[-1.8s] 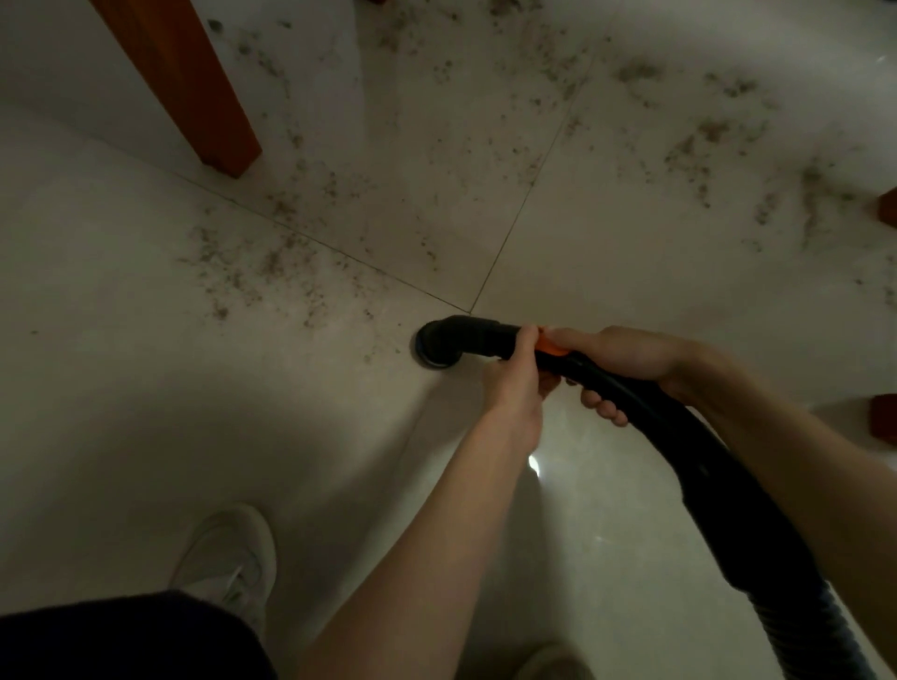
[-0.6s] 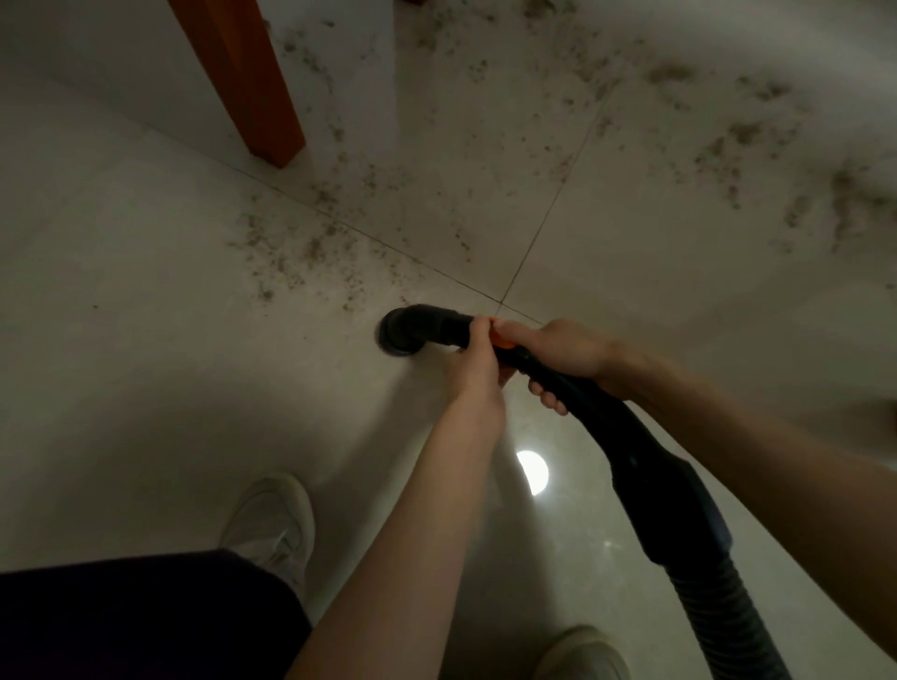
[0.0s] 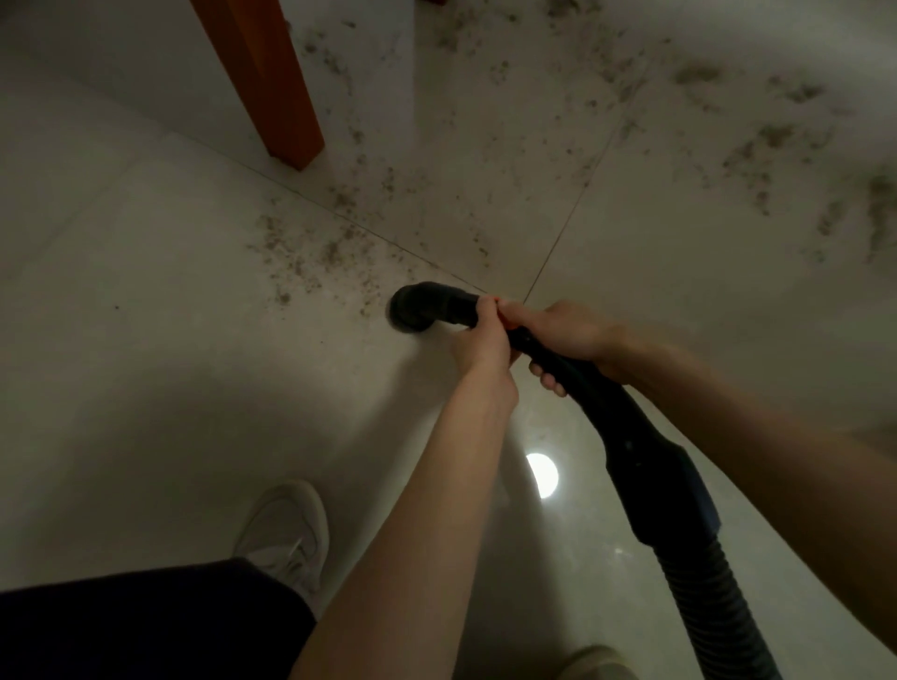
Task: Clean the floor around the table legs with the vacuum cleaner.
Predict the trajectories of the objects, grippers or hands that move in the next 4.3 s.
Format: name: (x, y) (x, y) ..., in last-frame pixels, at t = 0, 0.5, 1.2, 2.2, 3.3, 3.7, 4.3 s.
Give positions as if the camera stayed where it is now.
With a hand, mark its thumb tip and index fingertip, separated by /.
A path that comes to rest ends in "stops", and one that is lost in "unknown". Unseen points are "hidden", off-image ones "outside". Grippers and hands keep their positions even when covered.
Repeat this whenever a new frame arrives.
black and orange vacuum hose with brush nozzle: (580, 379) (525, 371) (504, 318) (450, 297) (422, 312) (410, 349) (391, 311)
left hand: (495, 298)/(511, 312) (435, 304)/(455, 314) (428, 244)/(443, 252) (366, 239)/(378, 248) (338, 255)/(349, 266) (314, 297)/(337, 299) (300, 249)/(313, 257)
right hand: (492, 303)/(509, 361) (427, 309)/(455, 364) (419, 246)/(439, 302) (360, 239)/(387, 291) (323, 261)/(361, 311) (297, 303)/(345, 355) (285, 255)/(334, 306)

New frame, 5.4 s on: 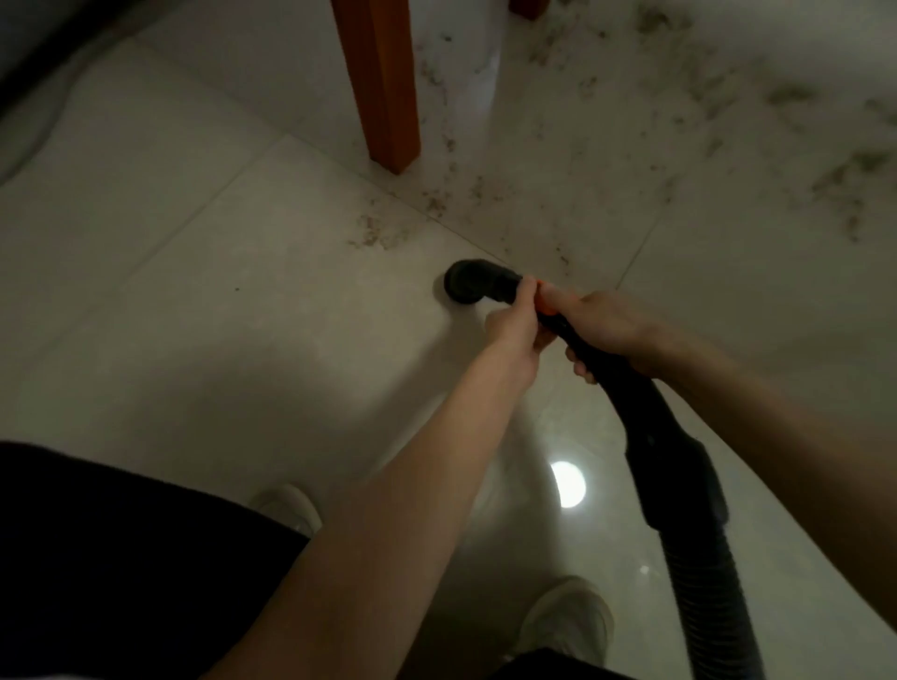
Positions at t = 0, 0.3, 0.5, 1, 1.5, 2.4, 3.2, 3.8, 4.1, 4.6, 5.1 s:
black and orange vacuum hose with brush nozzle: (610, 370) (578, 374) (610, 399) (627, 428) (479, 275) (393, 294) (358, 299) (373, 334) (372, 336) (383, 329) (369, 284)
left hand: (536, 278)/(550, 296) (502, 287)/(520, 301) (519, 320)/(541, 332) (540, 342)/(554, 356) (423, 189)/(440, 182) (328, 203)/(355, 226) (294, 205)/(326, 218) (334, 235)/(364, 253) (346, 229)/(367, 254) (360, 220)/(377, 245) (362, 174)/(370, 205)
right hand: (535, 290)/(547, 347) (503, 294)/(519, 347) (518, 329)/(538, 384) (546, 352)/(565, 406) (431, 171)/(435, 235) (336, 226)/(350, 271) (299, 228)/(317, 278) (332, 250)/(335, 301) (342, 244)/(335, 297) (360, 237)/(352, 283) (357, 190)/(343, 232)

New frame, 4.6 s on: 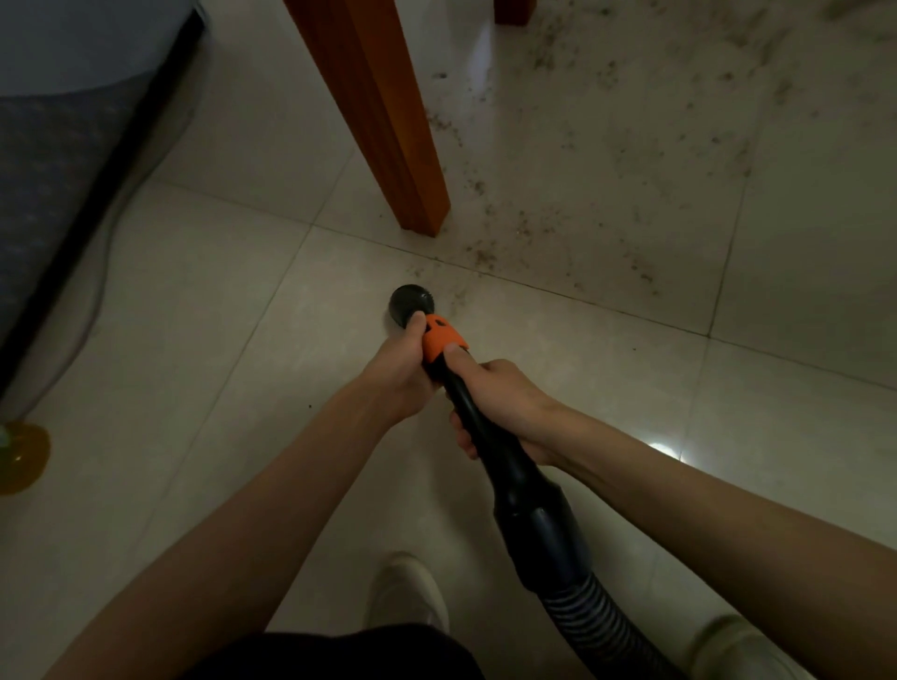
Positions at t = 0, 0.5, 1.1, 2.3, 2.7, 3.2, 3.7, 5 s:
black and orange vacuum hose with brush nozzle: (486, 435) (452, 382) (437, 352) (500, 368) (491, 377) (465, 456) (493, 443) (546, 394)
left hand: (425, 315)/(445, 331) (411, 263)/(424, 287) (402, 235)/(415, 261) (478, 246)/(491, 272) (451, 260)/(465, 280) (428, 323)/(439, 347) (464, 308)/(475, 332) (526, 261)/(527, 284)
right hand: (440, 348)/(444, 401) (418, 292)/(413, 339) (410, 262)/(405, 311) (482, 276)/(466, 327) (460, 289)/(451, 340) (437, 366)/(432, 415) (470, 347)/(458, 399) (538, 297)/(511, 348)

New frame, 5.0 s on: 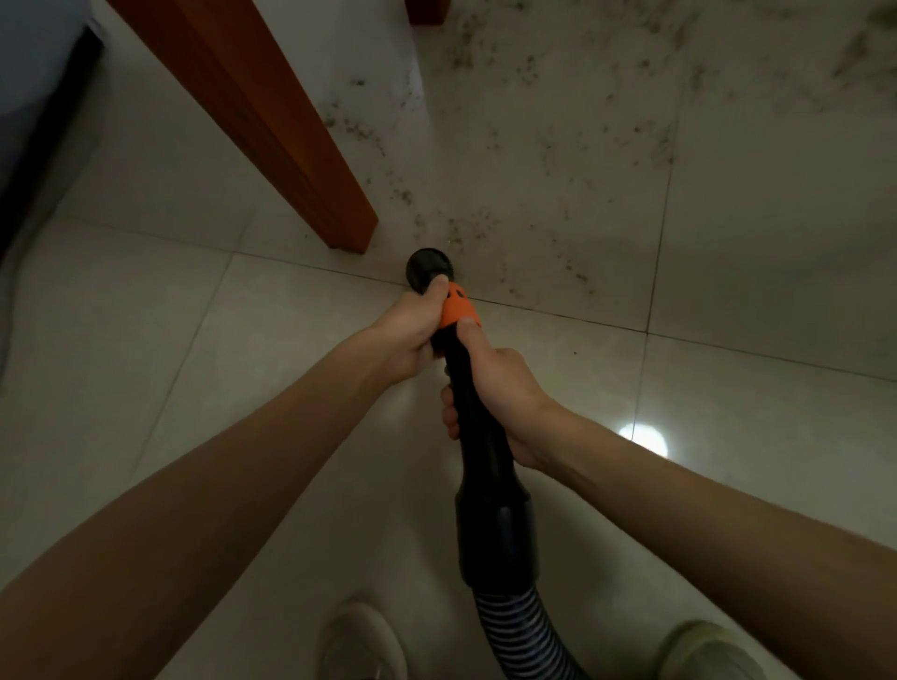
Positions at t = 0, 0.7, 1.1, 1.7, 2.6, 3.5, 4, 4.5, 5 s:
black and orange vacuum hose with brush nozzle: (476, 418) (512, 417) (539, 379) (513, 329) (490, 311) (478, 336) (366, 371) (337, 346) (484, 433)
left hand: (445, 277)/(453, 299) (484, 279)/(497, 304) (491, 255)/(492, 277) (462, 226)/(473, 251) (445, 215)/(456, 240) (427, 244)/(434, 263) (301, 271)/(338, 291) (285, 245)/(316, 273) (433, 303)/(460, 319)
right hand: (451, 319)/(430, 376) (495, 318)/(468, 374) (510, 288)/(496, 351) (473, 245)/(467, 305) (451, 232)/(433, 289) (437, 258)/(420, 315) (311, 295)/(313, 350) (290, 269)/(290, 324) (451, 336)/(441, 403)

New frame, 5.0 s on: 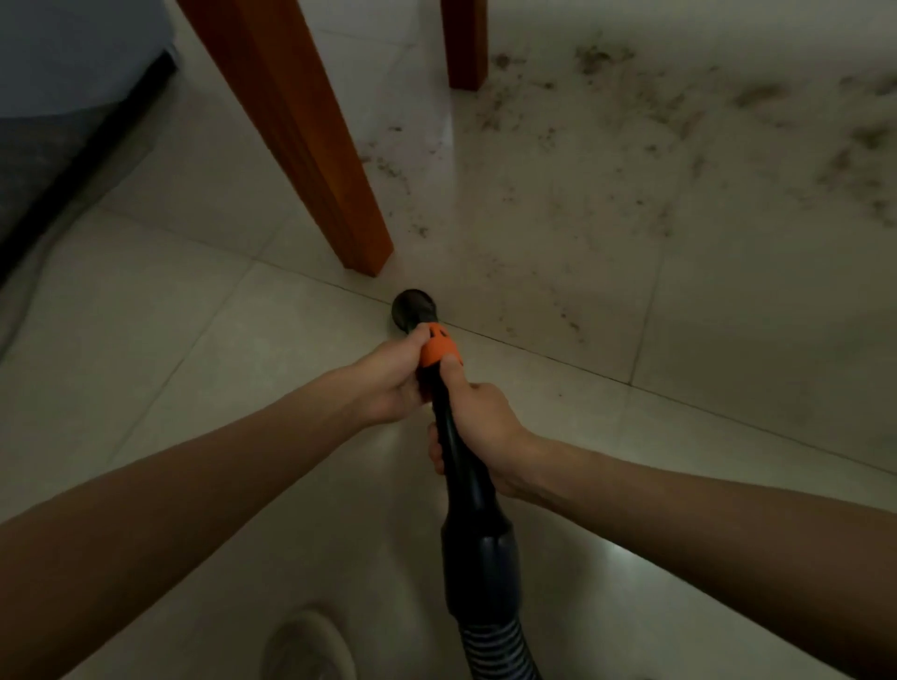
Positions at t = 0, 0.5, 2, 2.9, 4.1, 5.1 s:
black and orange vacuum hose with brush nozzle: (460, 451) (523, 489) (703, 541) (720, 571) (743, 422) (711, 388)
left hand: (429, 325)/(452, 343) (521, 347)/(539, 380) (630, 380)/(645, 423) (643, 400)/(653, 440) (676, 299)/(689, 328) (662, 277)/(658, 303)
right hand: (440, 354)/(423, 415) (530, 383)/(495, 439) (668, 432)/(644, 494) (686, 455)/(660, 518) (695, 333)/(687, 385) (678, 308)/(669, 356)

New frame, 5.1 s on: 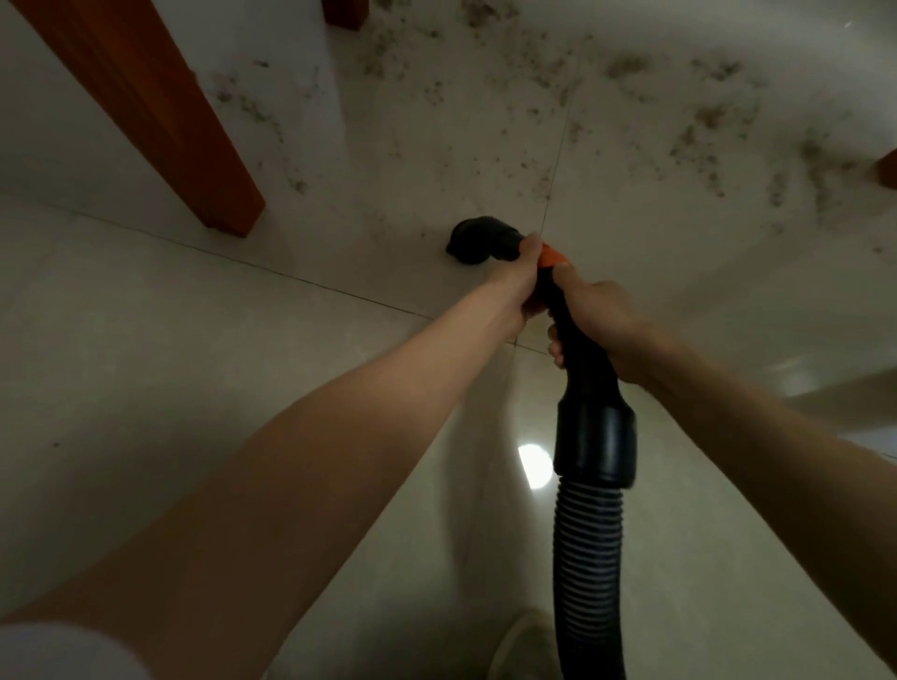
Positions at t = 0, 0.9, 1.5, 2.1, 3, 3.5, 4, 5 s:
black and orange vacuum hose with brush nozzle: (580, 345) (494, 331) (536, 317) (501, 289) (484, 249) (436, 241) (384, 216) (398, 216)
left hand: (539, 238)/(537, 265) (439, 227)/(442, 255) (502, 203)/(483, 242) (443, 192)/(459, 220) (425, 167)/(453, 182) (372, 154)/(393, 177) (322, 129)/(340, 151) (340, 120)/(360, 150)
right hand: (550, 269)/(543, 316) (447, 249)/(449, 298) (517, 233)/(517, 279) (454, 210)/(460, 257) (433, 179)/(440, 232) (379, 164)/(389, 215) (329, 137)/(344, 189) (346, 134)/(359, 183)

